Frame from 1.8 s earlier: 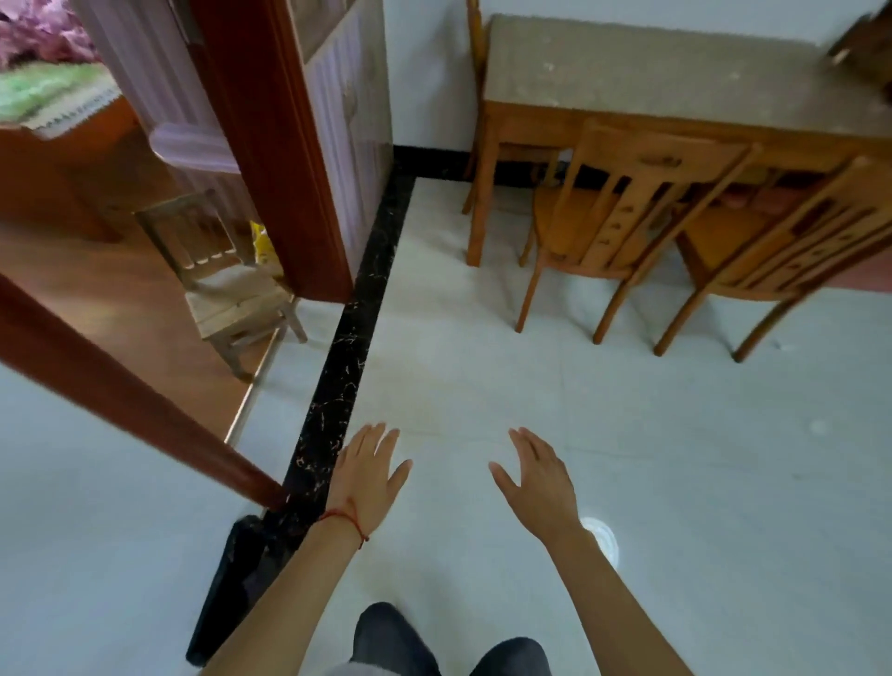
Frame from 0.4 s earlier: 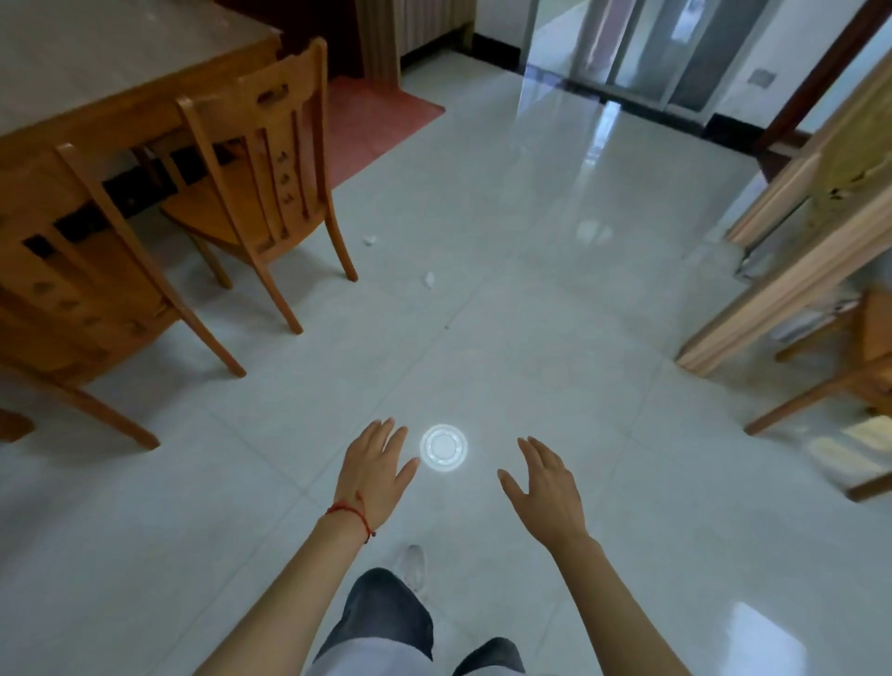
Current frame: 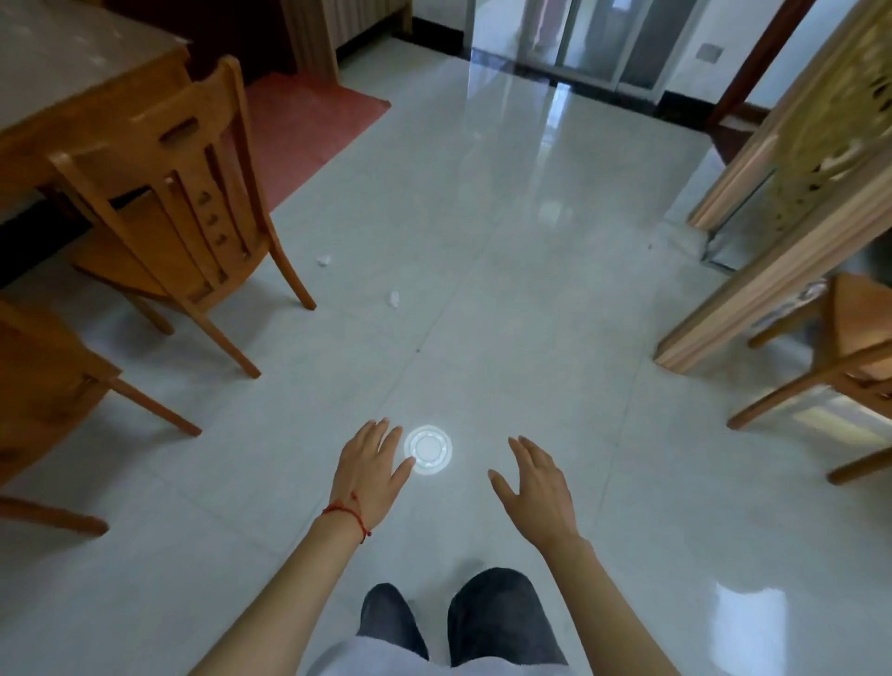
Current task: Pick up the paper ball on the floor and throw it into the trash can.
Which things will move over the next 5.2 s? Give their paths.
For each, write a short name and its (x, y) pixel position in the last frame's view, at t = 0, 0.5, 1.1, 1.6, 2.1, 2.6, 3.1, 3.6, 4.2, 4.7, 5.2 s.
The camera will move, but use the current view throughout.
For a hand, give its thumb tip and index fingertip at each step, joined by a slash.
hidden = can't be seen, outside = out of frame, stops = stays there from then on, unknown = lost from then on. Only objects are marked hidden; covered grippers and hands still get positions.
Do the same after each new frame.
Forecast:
left hand: (410, 454)/(394, 423) (480, 292)/(452, 290) (488, 163)/(468, 184) (471, 100)/(456, 128) (455, 67)/(443, 98) (384, 64)/(373, 98) (346, 78)/(342, 113) (335, 109)/(335, 146) (349, 204)/(346, 226) (372, 274)/(370, 287) (386, 293)/(389, 305)
right hand: (492, 466)/(513, 432) (540, 309)/(551, 292) (534, 185)/(543, 176) (519, 93)/(524, 95) (493, 56)/(488, 58) (419, 54)/(408, 49) (368, 62)/(353, 60) (334, 97)/(317, 101) (338, 178)/(324, 180) (341, 228)/(328, 229) (345, 254)/(334, 258)

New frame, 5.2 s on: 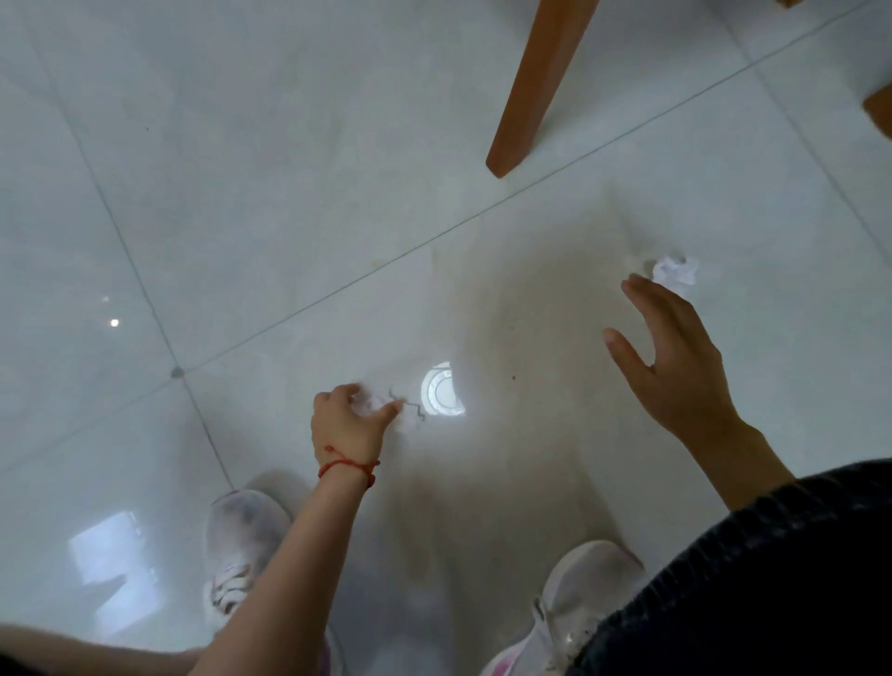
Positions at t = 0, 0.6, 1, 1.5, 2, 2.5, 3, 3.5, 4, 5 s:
crumpled white paper ball: (383, 404) (466, 374) (486, 352) (476, 340) (397, 360) hidden hidden hidden hidden hidden
crumpled white paper ball: (675, 272) (675, 272) (660, 276) (603, 315) (575, 350) hidden hidden hidden hidden hidden
left hand: (399, 397)/(363, 385) (468, 369)/(456, 364) (490, 341)/(475, 335) (483, 330)/(472, 318) (415, 363)/(399, 338) unknown
right hand: (607, 327)/(623, 281) (646, 316)/(673, 276) (652, 286)/(658, 259) (593, 320)/(589, 313) (560, 361)/(554, 341) unknown

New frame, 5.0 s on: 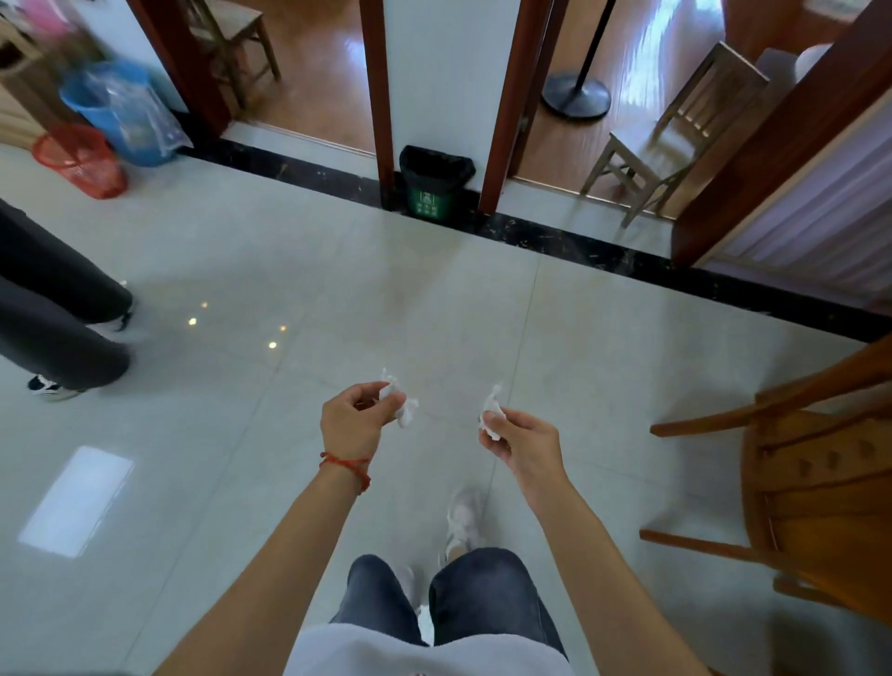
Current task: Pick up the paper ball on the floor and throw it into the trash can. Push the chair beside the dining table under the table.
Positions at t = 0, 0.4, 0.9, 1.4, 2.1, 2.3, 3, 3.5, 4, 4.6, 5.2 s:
crumpled white paper ball: (399, 400) (435, 259) (420, 150) (410, 80) (424, 64) (424, 82) (427, 112) (443, 112) hidden hidden hidden
crumpled white paper ball: (492, 413) (507, 254) (478, 140) (460, 74) (467, 69) (465, 81) (458, 112) (452, 114) (437, 107) hidden hidden
left hand: (404, 392)/(395, 388) (435, 252)/(430, 249) (421, 141)/(416, 142) (412, 72)/(408, 72) (427, 59)/(424, 59) (428, 76)/(425, 78) (426, 104)/(422, 111) (425, 101)/(420, 105) (419, 99)/(414, 101) (435, 32)/(427, 38) outside
right hand: (483, 416)/(482, 411) (498, 263)/(498, 258) (471, 147)/(471, 145) (456, 79)/(455, 79) (463, 77)/(461, 79) (461, 90)/(460, 89) (454, 119)/(453, 119) (448, 122)/(447, 121) (446, 107)/(445, 116) (459, 42)/(468, 47) outside

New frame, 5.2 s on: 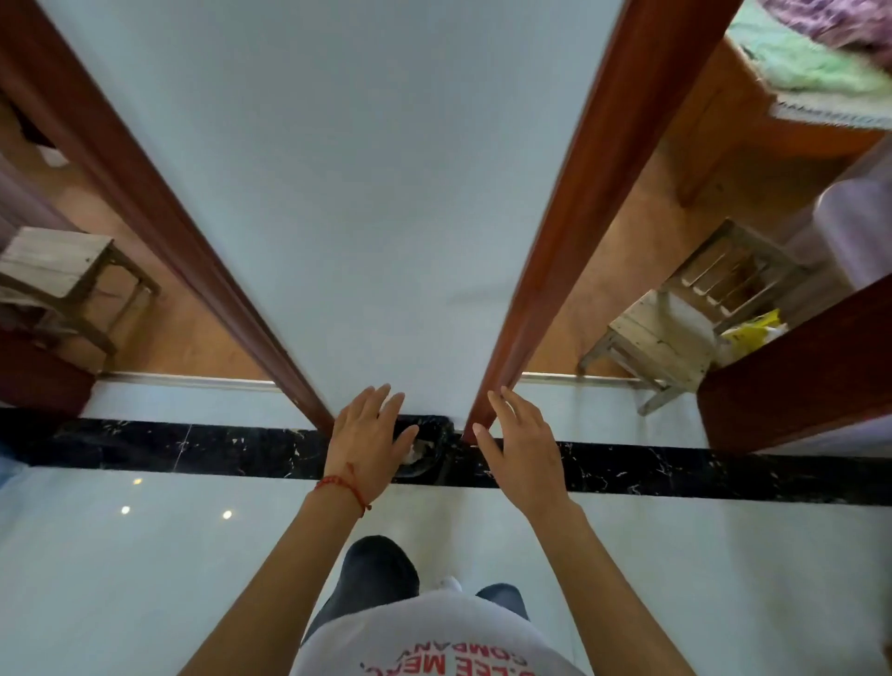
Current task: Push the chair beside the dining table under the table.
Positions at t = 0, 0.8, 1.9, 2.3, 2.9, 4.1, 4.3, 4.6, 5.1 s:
left hand: (414, 420)/(400, 385) (493, 452)/(492, 424) outside outside unknown
right hand: (477, 422)/(491, 390) (562, 503)/(603, 482) unknown

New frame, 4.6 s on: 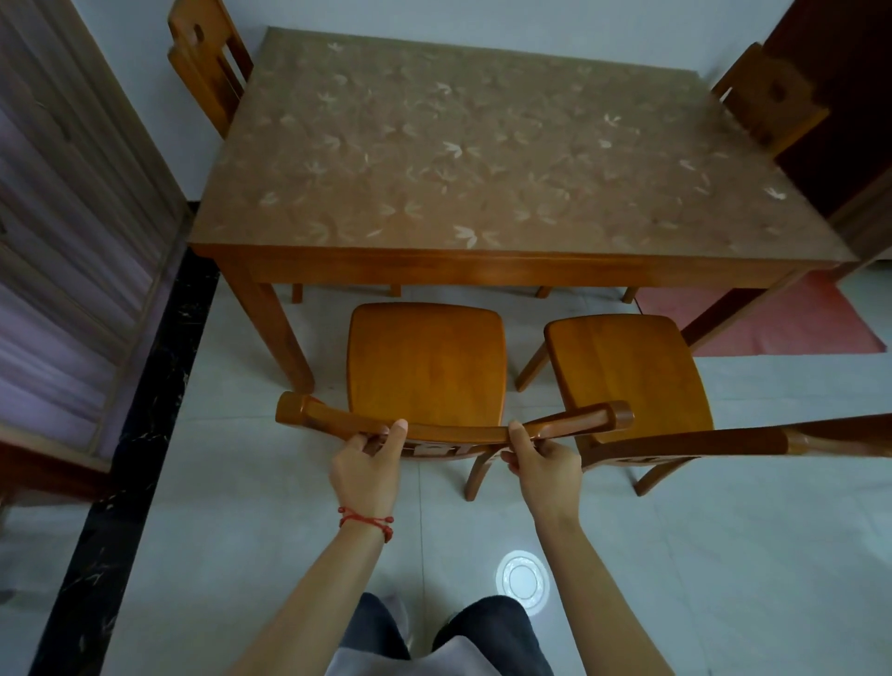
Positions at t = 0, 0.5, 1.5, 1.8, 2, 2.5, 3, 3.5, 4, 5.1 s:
wooden dining chair: (429, 392) (428, 367) (425, 325) (428, 312) (426, 307) (430, 304) (432, 298) (461, 309) stops
left hand: (396, 415)/(394, 434) (409, 361)/(406, 381) (397, 263)/(400, 272) (400, 245)/(402, 252) (399, 234)/(404, 242) (397, 236)/(400, 246) (396, 237)/(401, 251) (472, 281)/(470, 269) (609, 402)/(603, 385) outside
right hand: (517, 423)/(507, 451) (516, 366)/(509, 391) (487, 263)/(487, 282) (486, 244)/(486, 265) (483, 235)/(484, 255) (483, 233)/(481, 267) (485, 238)/(481, 261) (537, 323)/(559, 317) (655, 481)/(690, 481) outside

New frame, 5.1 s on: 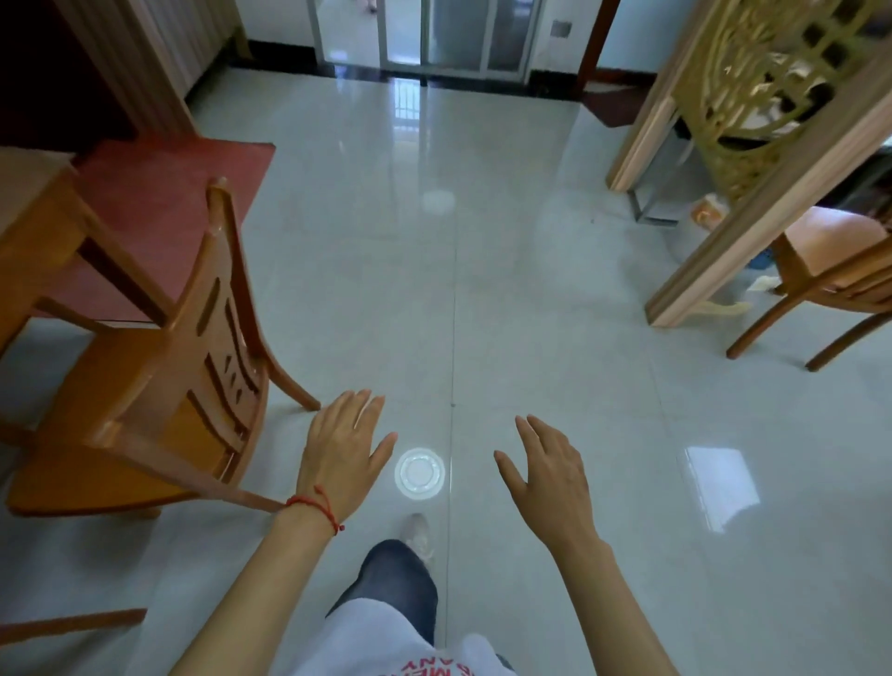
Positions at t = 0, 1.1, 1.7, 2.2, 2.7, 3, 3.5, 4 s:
wooden dining chair: (174, 397) (174, 397) (174, 397) (174, 397) (188, 398) (188, 398) (157, 399) (122, 401)
left hand: (394, 417)/(373, 417) (381, 237)/(355, 255) (287, 312)/(259, 343) (178, 326)/(186, 329) (141, 341)/(184, 345) (144, 335)/(180, 351) (63, 347)/(104, 364) outside/(34, 364)
right hand: (498, 452)/(519, 424) (430, 204)/(425, 202) (315, 245)/(292, 236) (229, 226)/(238, 247) (192, 237)/(221, 254) (190, 237)/(213, 248) (135, 243)/(159, 254) (70, 242)/(97, 257)

